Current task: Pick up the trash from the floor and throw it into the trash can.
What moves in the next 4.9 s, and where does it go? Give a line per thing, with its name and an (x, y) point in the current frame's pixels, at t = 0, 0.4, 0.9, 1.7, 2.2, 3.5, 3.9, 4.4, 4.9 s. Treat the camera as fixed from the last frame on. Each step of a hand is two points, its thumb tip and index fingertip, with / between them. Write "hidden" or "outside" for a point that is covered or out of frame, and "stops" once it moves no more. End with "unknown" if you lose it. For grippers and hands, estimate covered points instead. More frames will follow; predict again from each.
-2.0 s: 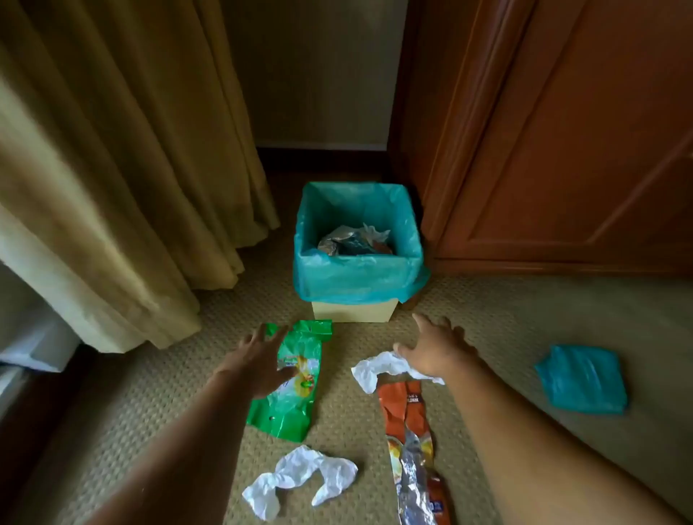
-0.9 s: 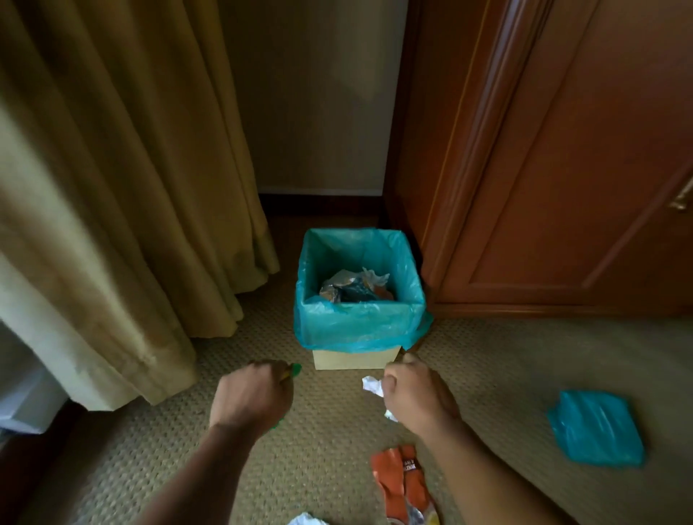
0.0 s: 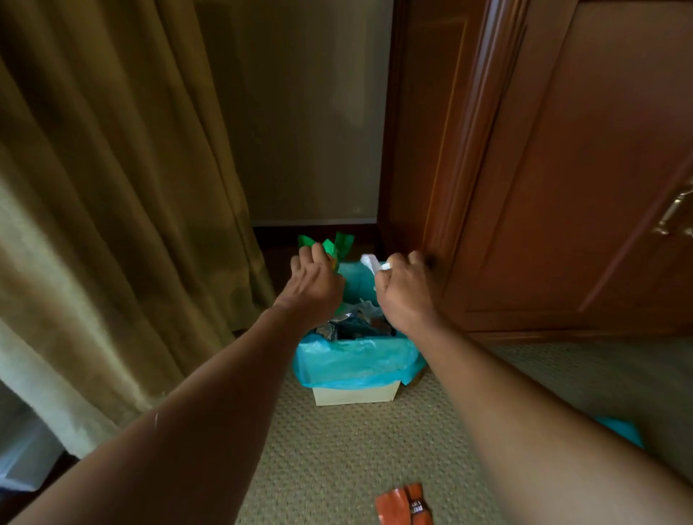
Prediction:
green snack wrapper: (330, 248) (336, 270) (338, 311) (353, 316) stops
crumpled white tissue: (374, 264) (385, 272) (364, 313) (387, 346) stops
crumpled white tissue: outside outside outside outside outside (344, 283) (346, 279) (338, 292) (331, 304)
orange and silver wrapper: (404, 508) (404, 508) (404, 508) (404, 508) outside (398, 301) (371, 273) (384, 307) (395, 312)
left hand: (333, 273)/(320, 254) (332, 306)/(337, 267) (351, 327)/(351, 333) (365, 459)/(372, 402) outside (334, 281)/(334, 260) (340, 281)/(341, 265) (347, 322)/(344, 323) (346, 317)/(339, 308)
right hand: (382, 267)/(392, 278) (368, 292)/(377, 281) (363, 324)/(373, 337) (387, 490)/(384, 432) outside (388, 284)/(398, 271) (382, 288)/(372, 249) (358, 316)/(366, 315) (363, 317)/(367, 323)

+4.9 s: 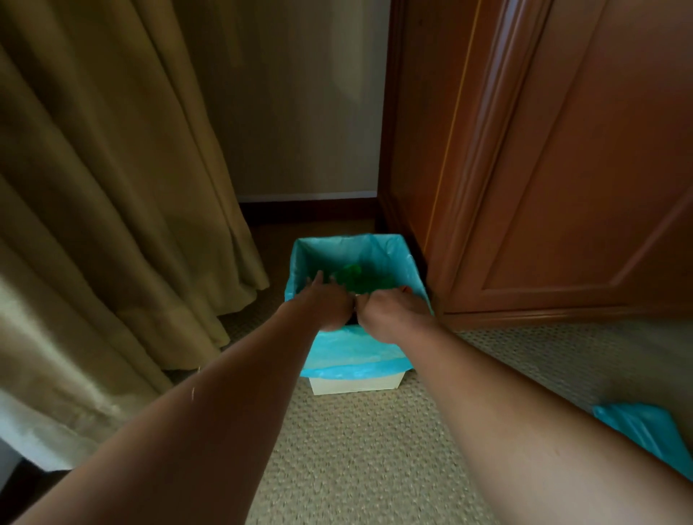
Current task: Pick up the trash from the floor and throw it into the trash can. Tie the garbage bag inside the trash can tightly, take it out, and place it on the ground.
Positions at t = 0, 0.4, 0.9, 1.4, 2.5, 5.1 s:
orange and silver wrapper: (403, 290) outside stops
cream square trash can: (357, 377) (357, 377) (357, 377) (350, 481) outside outside
filled teal garbage bag: (356, 319) (356, 319) (356, 319) (353, 415) outside (360, 481)
left hand: (346, 297)/(338, 288) (309, 267)/(291, 235) (294, 313)/(300, 311) (269, 396)/(287, 371) outside (270, 351)/(269, 343)
right hand: (365, 296)/(370, 304) (402, 286)/(404, 282) (435, 315)/(424, 295) (438, 378)/(424, 373) outside/(479, 509) (456, 381)/(448, 368)

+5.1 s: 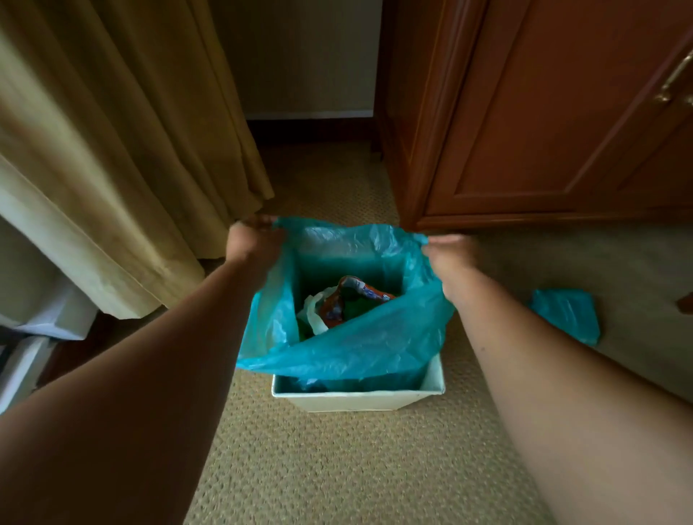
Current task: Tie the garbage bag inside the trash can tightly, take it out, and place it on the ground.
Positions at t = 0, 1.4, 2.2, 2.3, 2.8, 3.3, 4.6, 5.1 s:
filled teal garbage bag: (349, 314) (359, 302) (358, 315) (358, 312) (360, 317) (360, 323) stops
left hand: (282, 228)/(281, 222) (162, 247)/(185, 243) (193, 192)/(211, 193) (184, 195)/(204, 193) (260, 210)/(292, 212) (263, 202)/(274, 211) (330, 221)/(350, 246) (331, 246)/(322, 268)
right hand: (421, 251)/(416, 243) (549, 230)/(525, 229) (522, 187)/(505, 202) (525, 186)/(510, 198) (456, 204)/(453, 217) (430, 237)/(461, 201) (404, 225)/(379, 237) (399, 241)/(395, 241)

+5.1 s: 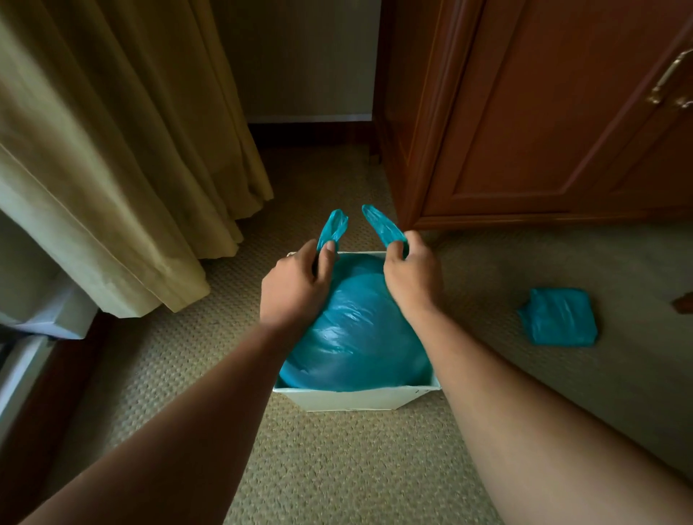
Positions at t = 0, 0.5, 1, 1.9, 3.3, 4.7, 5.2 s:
left hand: (330, 243)/(322, 265) (347, 246)/(341, 267) (315, 223)/(335, 255) (340, 250)/(338, 260) (340, 248)/(337, 251) (324, 260)/(316, 269) (298, 277)/(283, 278)
right hand: (398, 239)/(394, 240) (372, 244)/(371, 235) (405, 236)/(394, 235) (373, 251)/(356, 248) (361, 295)/(353, 278) (396, 257)/(391, 259) (459, 294)/(458, 289)

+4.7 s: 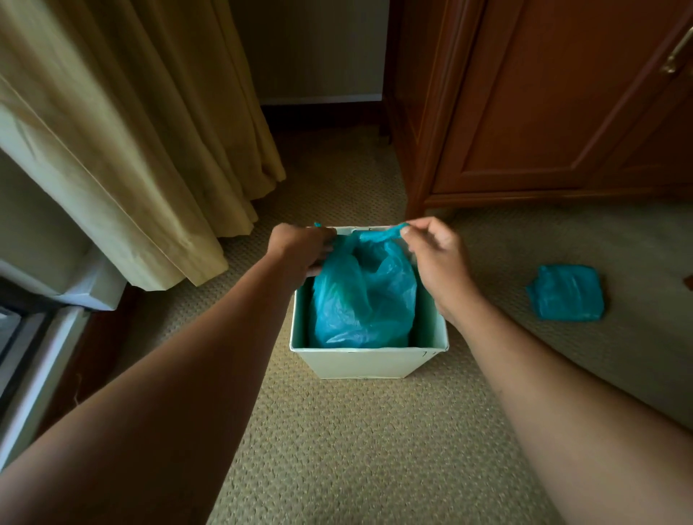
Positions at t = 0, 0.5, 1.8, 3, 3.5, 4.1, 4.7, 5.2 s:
filled teal garbage bag: (364, 292) (374, 300) (363, 299) (361, 302) (362, 302) (367, 305) (366, 299) (237, 148)
left hand: (337, 233)/(330, 242) (312, 250)/(298, 251) (353, 228)/(348, 227) (365, 231)/(354, 234) (360, 233)/(352, 243) (359, 285)/(341, 266) (339, 254)/(353, 232) (176, 37)/(202, 3)
right hand: (405, 229)/(400, 231) (466, 265)/(465, 261) (377, 232)/(369, 218) (365, 250)/(362, 256) (367, 242)/(369, 241) (384, 297)/(386, 239) (391, 259)/(385, 252) (249, 40)/(263, 42)

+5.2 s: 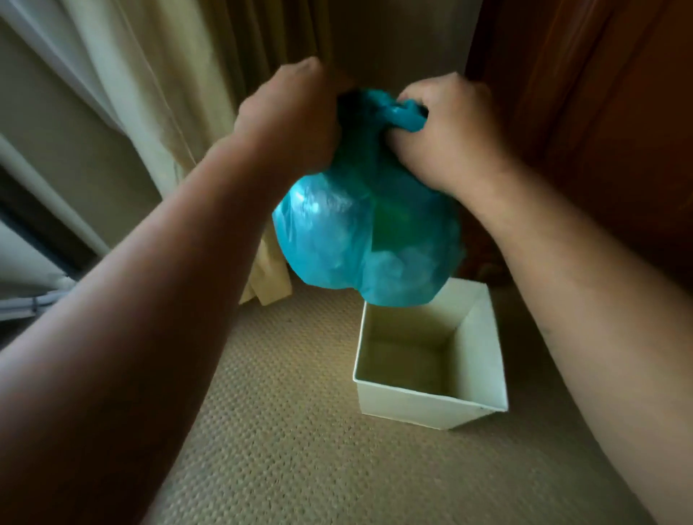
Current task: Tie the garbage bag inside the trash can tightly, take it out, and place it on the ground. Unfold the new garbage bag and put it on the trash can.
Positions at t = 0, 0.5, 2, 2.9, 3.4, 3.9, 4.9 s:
filled teal garbage bag: (368, 211) (138, 344) (183, 376) hidden hidden hidden hidden
new folded teal garbage bag: (634, 370) (634, 370) (634, 370) (634, 370) (637, 369) (623, 353) (467, 258)
left hand: (330, 122)/(349, 96) (114, 299)/(137, 273) (223, 267)/(225, 250) (580, 353)/(583, 327) (620, 387)/(614, 362) (620, 373)/(616, 354) (444, 207)/(431, 203)
right hand: (388, 129)/(392, 128) (170, 290)/(168, 275) (249, 280)/(252, 256) (686, 399)/(688, 390) (643, 402)/(671, 384) (612, 383)/(636, 360) (468, 236)/(467, 218)

